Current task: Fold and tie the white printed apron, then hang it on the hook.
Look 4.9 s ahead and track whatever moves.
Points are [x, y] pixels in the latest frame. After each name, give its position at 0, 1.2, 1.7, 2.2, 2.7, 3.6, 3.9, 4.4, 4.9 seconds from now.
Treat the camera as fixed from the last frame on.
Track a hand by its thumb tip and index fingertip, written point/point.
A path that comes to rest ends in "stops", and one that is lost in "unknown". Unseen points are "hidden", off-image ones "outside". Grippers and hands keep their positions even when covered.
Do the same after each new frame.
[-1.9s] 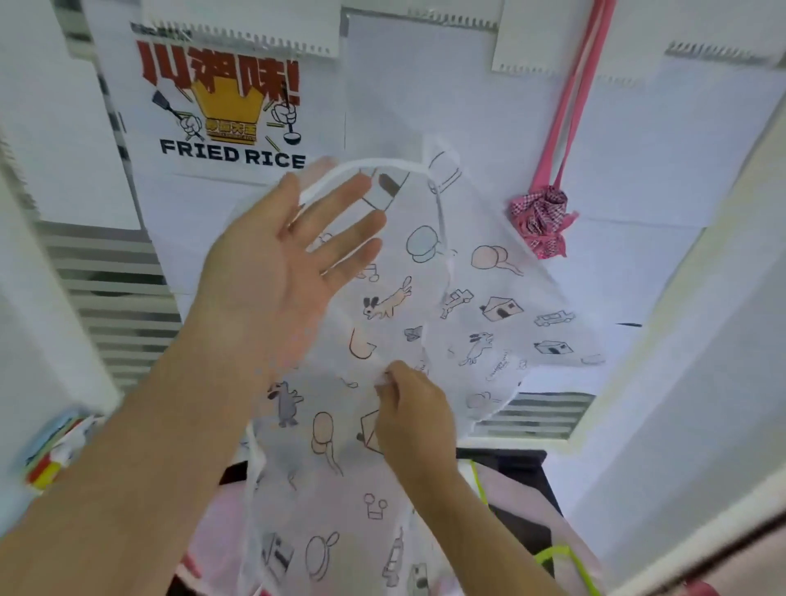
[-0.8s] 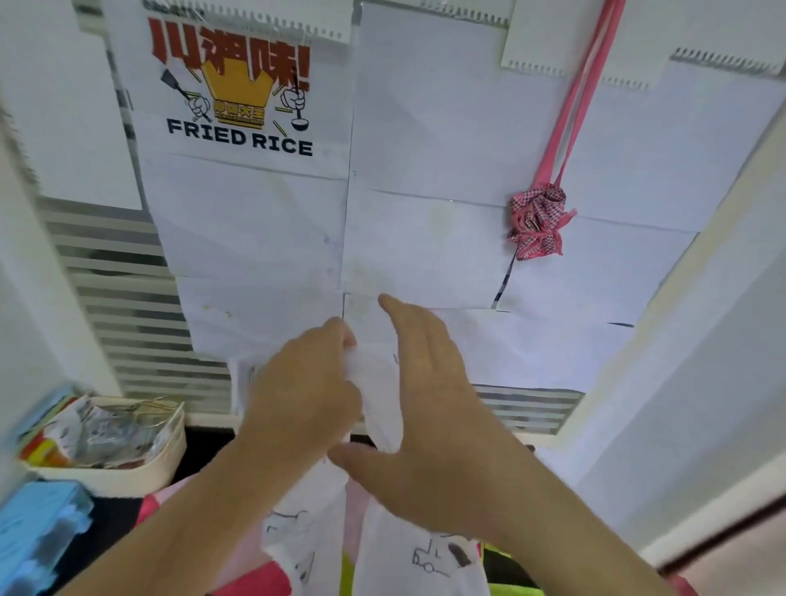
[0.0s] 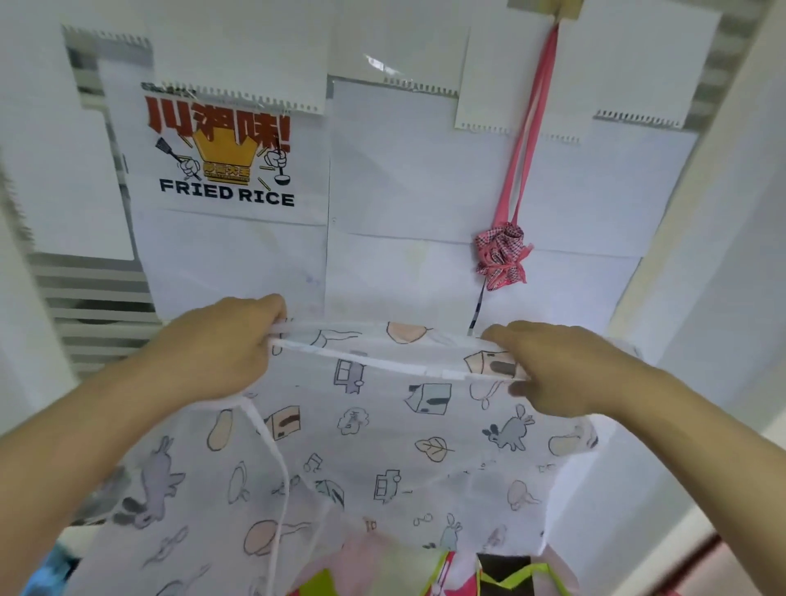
white printed apron: [356, 461] [386, 464] [394, 539] [400, 595] outside [411, 565] [376, 416] [318, 338] [362, 494]
left hand: [265, 335]/[274, 336] [224, 294]/[242, 300] unknown
right hand: [509, 390]/[495, 362] [555, 318]/[549, 318] unknown

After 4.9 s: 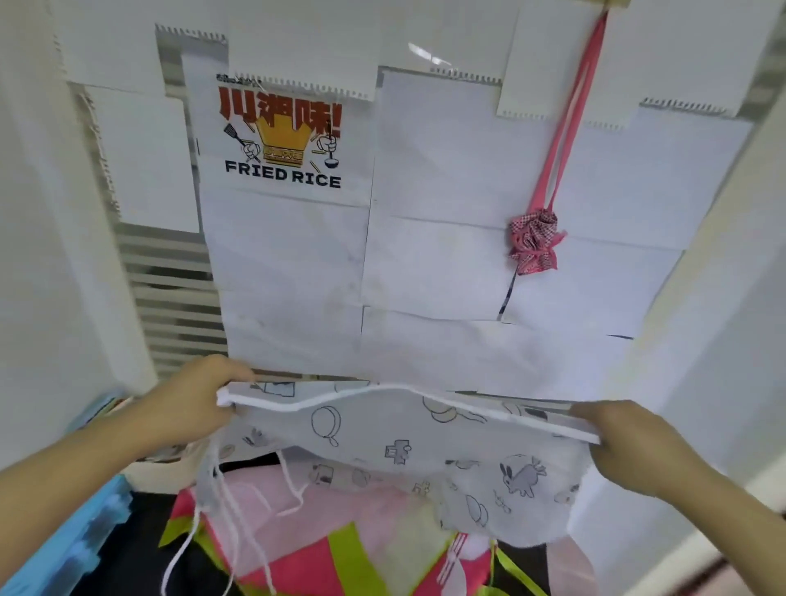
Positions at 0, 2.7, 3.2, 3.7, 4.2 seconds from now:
white printed apron: [393, 449] [367, 544] [360, 540] [376, 532] [389, 503]
left hand: [224, 409]/[250, 407] [236, 582]/[259, 573] [243, 571]/[256, 569] [245, 568]/[258, 560] [267, 535]/[250, 515]
right hand: [610, 445]/[570, 436] [444, 558]/[453, 539] outside/[446, 580] [495, 522]/[490, 527] [418, 502]/[417, 462]

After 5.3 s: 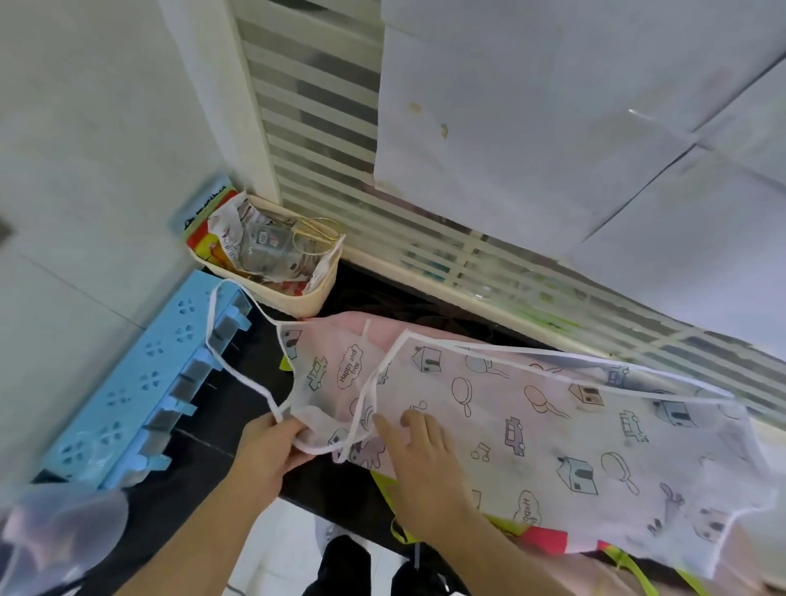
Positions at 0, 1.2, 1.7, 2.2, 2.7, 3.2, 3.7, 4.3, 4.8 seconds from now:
white printed apron: [504, 442] [453, 462] [469, 441] [475, 450] [502, 420] [517, 419] [509, 420] [524, 415] [519, 417]
left hand: [308, 429]/[306, 421] [334, 435]/[345, 386] [338, 452]/[339, 408] [390, 400]/[383, 412] [433, 312]/[433, 323] [447, 303]/[435, 325] [461, 323]/[439, 331] [484, 372]/[497, 358] [505, 453]/[515, 400]
right hand: [396, 490]/[380, 420] [424, 377]/[416, 372] [481, 342]/[479, 305] [472, 384]/[466, 383] [535, 389]/[533, 359] [544, 433]/[556, 396] [530, 436]/[538, 398] [561, 436]/[571, 398] [611, 499]/[639, 460]

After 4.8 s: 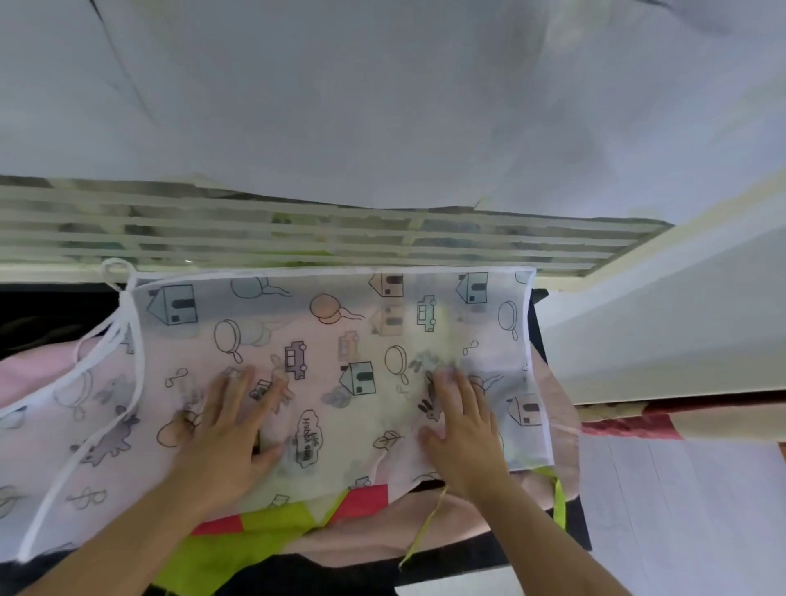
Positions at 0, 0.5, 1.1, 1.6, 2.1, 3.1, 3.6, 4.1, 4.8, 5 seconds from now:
white printed apron: [295, 387] [302, 401] [319, 406] [284, 425] [292, 416] [296, 428] [308, 407] [301, 407] stops
left hand: [289, 438]/[278, 372] [340, 480]/[345, 414] [61, 525]/[40, 497] outside outside/[201, 498] [82, 418]/[87, 429] [190, 408]/[192, 367] [205, 354]/[189, 378] [221, 340]/[187, 366] [211, 340]/[182, 360]
right hand: [423, 425]/[440, 370] [382, 495]/[363, 421] [447, 496]/[412, 444] [425, 469]/[400, 415] [417, 526]/[378, 469] [470, 393]/[459, 388] [378, 412]/[371, 371] [343, 427]/[333, 377] stops

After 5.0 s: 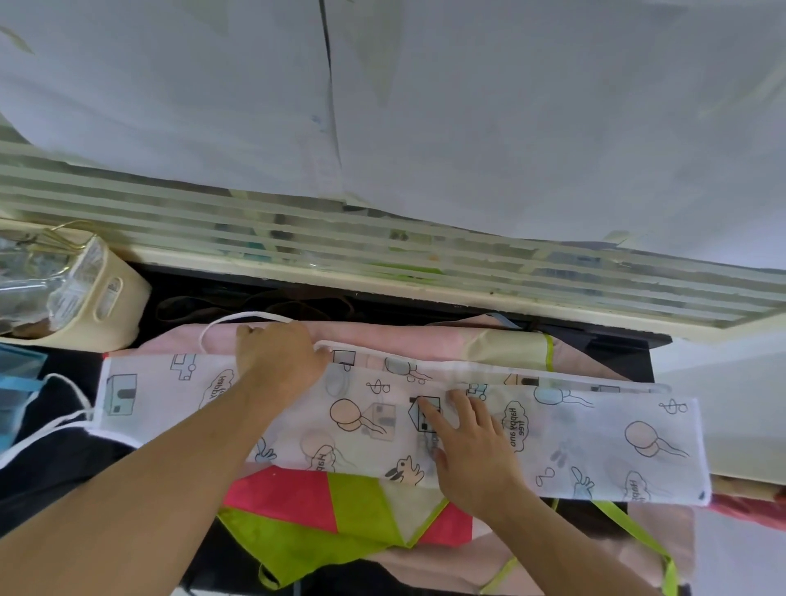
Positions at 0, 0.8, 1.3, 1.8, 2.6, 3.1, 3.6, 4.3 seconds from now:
white printed apron: [393, 420] [397, 429] [390, 430] [393, 417] [405, 399] [404, 397] [396, 396] [418, 396]
left hand: [323, 341]/[297, 356] [223, 280]/[271, 232] [275, 380]/[313, 386] [300, 363]/[308, 337] [327, 377]/[344, 350] [290, 532]/[279, 527] [415, 436]/[417, 394] [465, 428]/[457, 362]
right hand: [438, 447]/[427, 394] [440, 451]/[425, 393] [441, 454]/[425, 394] [488, 394]/[483, 381] [497, 391]/[490, 369] [493, 384]/[489, 358] [443, 449]/[445, 404] [631, 458]/[623, 471]

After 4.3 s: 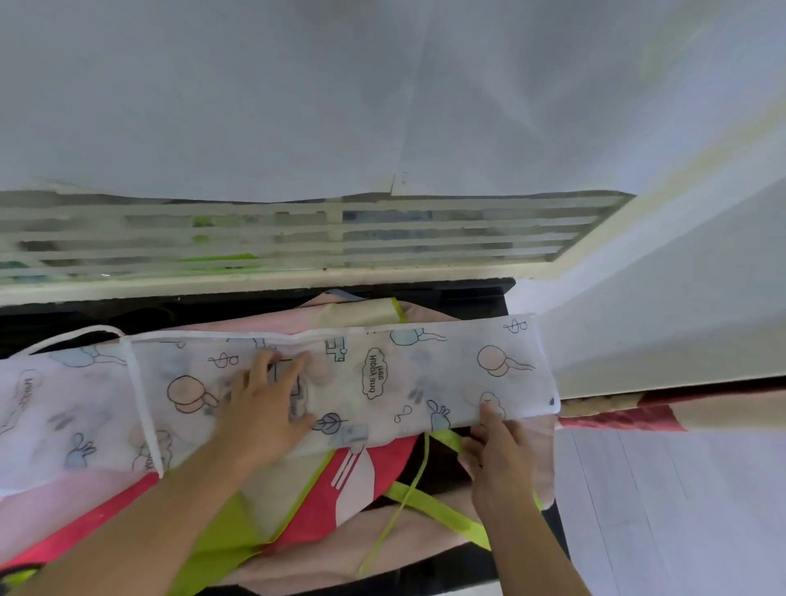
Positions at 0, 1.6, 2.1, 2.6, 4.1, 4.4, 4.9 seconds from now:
white printed apron: [258, 393] [280, 398] [96, 397] [73, 462] [84, 476] [81, 472] [86, 454]
left hand: [319, 415]/[304, 348] [347, 414]/[294, 343] unknown
right hand: [482, 403]/[480, 417] [421, 389]/[436, 369] [176, 459]/[92, 344] [141, 540]/[46, 440] [271, 497]/[270, 448] [259, 454]/[266, 451] [284, 443]/[277, 452]

